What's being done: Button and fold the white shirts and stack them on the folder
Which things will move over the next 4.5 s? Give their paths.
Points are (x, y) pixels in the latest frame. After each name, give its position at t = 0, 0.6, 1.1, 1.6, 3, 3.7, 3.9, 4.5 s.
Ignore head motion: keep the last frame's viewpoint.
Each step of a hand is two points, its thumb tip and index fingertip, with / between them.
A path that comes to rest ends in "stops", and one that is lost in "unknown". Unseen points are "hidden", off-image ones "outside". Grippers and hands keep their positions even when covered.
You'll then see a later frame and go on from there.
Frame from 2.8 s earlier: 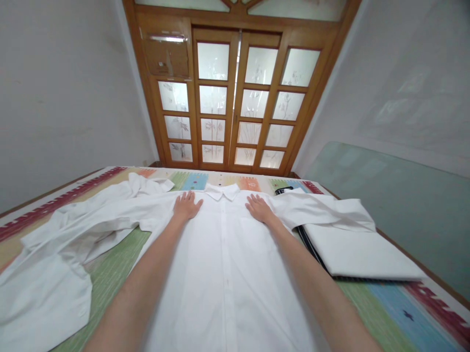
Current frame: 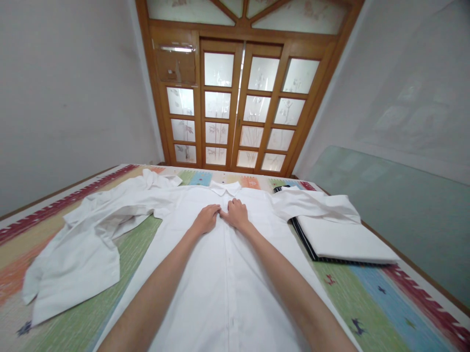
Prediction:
left hand: (216, 213)/(222, 209) (220, 206)/(222, 206) (225, 206)/(226, 207) (225, 204)/(227, 205) (223, 206)/(225, 210) (222, 206)/(223, 209) (222, 206)/(222, 208) (216, 206)/(216, 207)
right hand: (222, 210)/(228, 209) (230, 204)/(228, 207) (230, 204)/(227, 207) (229, 203)/(226, 205) (229, 205)/(226, 208) (228, 205)/(226, 207) (228, 205)/(226, 209) (241, 206)/(240, 205)

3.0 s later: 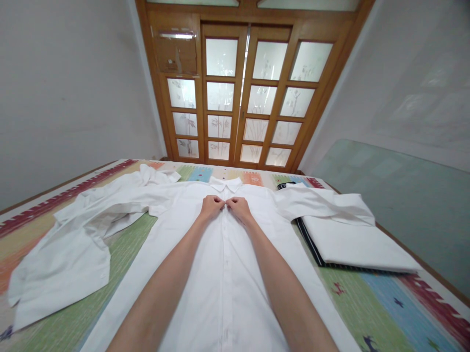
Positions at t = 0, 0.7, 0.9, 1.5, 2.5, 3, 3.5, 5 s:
left hand: (222, 204)/(224, 207) (221, 203)/(222, 206) (221, 203)/(221, 205) (215, 203)/(215, 204) (215, 209)/(219, 207) (216, 207)/(217, 209) (204, 214)/(204, 208) (209, 216)/(209, 207)
right hand: (228, 202)/(225, 206) (227, 202)/(225, 205) (227, 203)/(226, 206) (241, 203)/(240, 202) (242, 198)/(241, 196) (241, 214)/(239, 205) (257, 269)/(250, 240) (250, 235)/(247, 228)

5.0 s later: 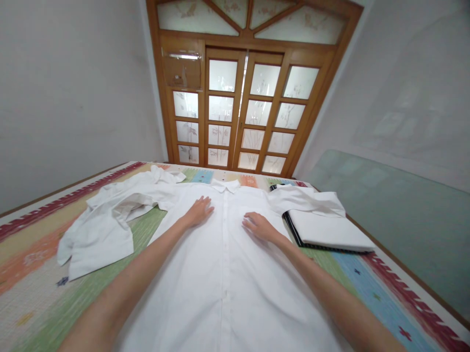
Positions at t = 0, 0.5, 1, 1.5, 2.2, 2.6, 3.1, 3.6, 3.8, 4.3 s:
white collared button-up shirt: (226, 257) (226, 257) (226, 257) (226, 257) (226, 257) (223, 247) stops
left hand: (212, 208)/(211, 202) (212, 206)/(213, 204) (211, 200)/(214, 203) (211, 201)/(211, 199) (208, 201)/(200, 183) (209, 193)/(204, 184) (209, 189)/(207, 186) (207, 186)/(208, 181) (210, 189)/(211, 190) (205, 201)/(207, 197)
right hand: (245, 222)/(243, 218) (238, 211)/(235, 209) (239, 205)/(237, 207) (240, 209)/(240, 209) (235, 210)/(238, 201) (235, 210)/(238, 201) (235, 210)/(237, 202) (236, 209)/(237, 201) stops

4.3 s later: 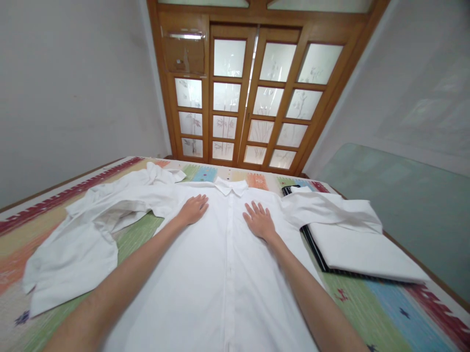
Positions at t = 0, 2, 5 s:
left hand: (207, 205)/(209, 200) (228, 222)/(225, 222) (214, 213)/(215, 203)
right hand: (244, 214)/(246, 205) (240, 221)/(234, 220) (228, 235)/(232, 236)

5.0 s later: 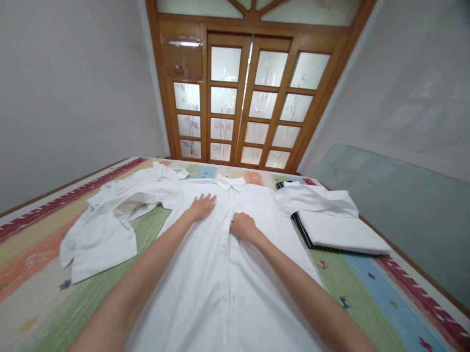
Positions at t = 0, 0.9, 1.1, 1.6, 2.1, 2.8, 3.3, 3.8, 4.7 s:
left hand: (216, 205)/(216, 197) (225, 211)/(227, 202) (226, 208)/(225, 200) (224, 203)/(219, 193) (221, 199)/(216, 191) unknown
right hand: (229, 222)/(232, 224) (238, 217)/(236, 211) (238, 216)/(239, 206) (245, 202)/(249, 195) (254, 199)/(255, 201) (258, 198)/(261, 186) (258, 196)/(261, 184) (262, 195)/(263, 188) (265, 196)/(264, 190)

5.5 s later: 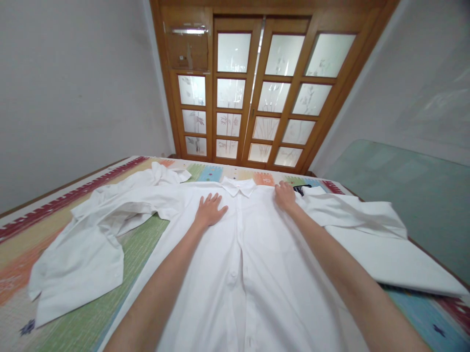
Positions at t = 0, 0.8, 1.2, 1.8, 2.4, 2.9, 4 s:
left hand: (226, 207)/(221, 197) (224, 198)/(220, 189) (217, 197)/(213, 188) (223, 223)/(219, 208) (223, 291)/(231, 259) (231, 293)/(239, 273) (235, 294)/(241, 281)
right hand: (276, 192)/(274, 190) (256, 202)/(260, 195) (252, 201)/(259, 193) (255, 204)/(259, 197) (264, 286)/(254, 263) outside outside

